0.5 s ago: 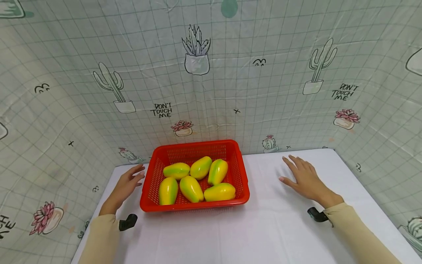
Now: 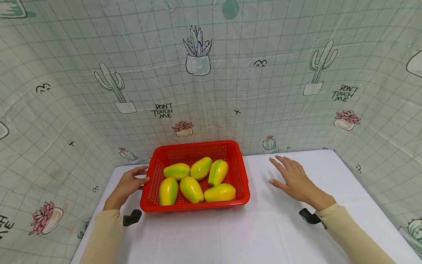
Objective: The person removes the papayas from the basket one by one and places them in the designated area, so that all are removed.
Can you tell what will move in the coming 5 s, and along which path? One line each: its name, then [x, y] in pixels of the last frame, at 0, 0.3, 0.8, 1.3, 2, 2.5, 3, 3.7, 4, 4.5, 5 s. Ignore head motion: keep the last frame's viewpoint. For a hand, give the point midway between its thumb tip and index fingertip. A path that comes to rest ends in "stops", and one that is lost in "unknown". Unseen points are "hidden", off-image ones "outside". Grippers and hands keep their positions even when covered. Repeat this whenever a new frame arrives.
yellow-green papaya: [220, 193] [220, 193] [220, 193] [220, 193] [220, 193] [220, 193] [219, 196] [220, 198] [219, 197] [218, 192] [224, 176]
right hand: [270, 170] [263, 170] [239, 175] [226, 180] [220, 188] [217, 194] [216, 195] [215, 197] [218, 196] [219, 190] [223, 174]

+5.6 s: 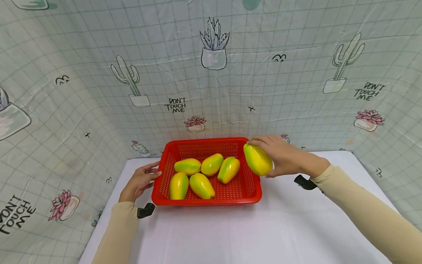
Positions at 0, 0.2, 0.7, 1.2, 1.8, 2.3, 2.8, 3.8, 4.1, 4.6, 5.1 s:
yellow-green papaya: [258, 159] [266, 158] [278, 160] [283, 163] [284, 165] [285, 164] [281, 165] [282, 166] [276, 165] [280, 164] [280, 163]
right hand: [257, 160] [264, 159] [277, 160] [281, 162] [282, 164] [283, 163] [279, 162] [279, 163] [279, 163] [278, 162] [272, 158]

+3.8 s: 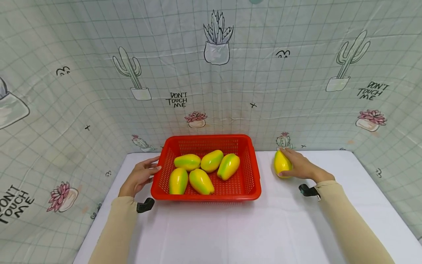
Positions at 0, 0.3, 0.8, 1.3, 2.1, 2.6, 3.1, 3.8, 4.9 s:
right hand: [279, 161] [279, 161] [278, 160] [272, 156] [249, 157] [232, 155] [219, 156] [222, 159] [226, 166]

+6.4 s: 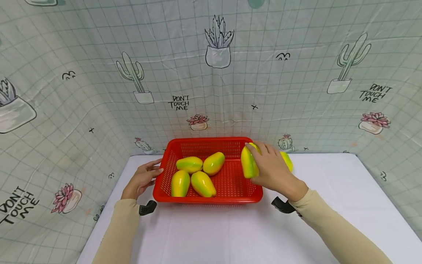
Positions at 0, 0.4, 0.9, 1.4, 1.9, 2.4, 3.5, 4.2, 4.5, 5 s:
yellow-green papaya: [250, 161] [267, 163] [286, 169] [303, 169] [307, 168] [304, 169] [301, 164] stops
right hand: [249, 160] [266, 164] [284, 169] [302, 169] [306, 168] [304, 168] [301, 163] [302, 163] [302, 162] [299, 159]

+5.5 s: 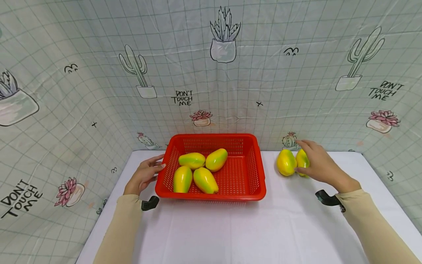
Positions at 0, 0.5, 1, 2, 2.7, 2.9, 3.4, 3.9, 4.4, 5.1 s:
right hand: [294, 155] [282, 155] [267, 158] [242, 162] [229, 166] [226, 167] [214, 170] [206, 175] [205, 180] [206, 181]

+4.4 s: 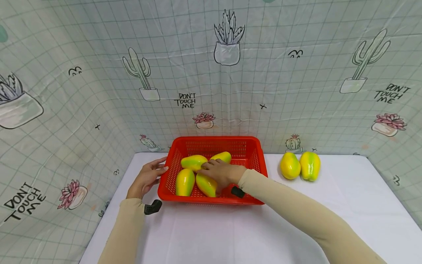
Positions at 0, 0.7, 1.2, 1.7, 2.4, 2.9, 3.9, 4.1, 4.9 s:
yellow-green papaya: [206, 185] [208, 186] [221, 174] [247, 167] [285, 172] [304, 178] [334, 177] [337, 176] [336, 174]
right hand: [207, 183] [209, 184] [222, 173] [248, 166] [286, 171] [305, 179] [332, 178] [335, 177] [335, 174]

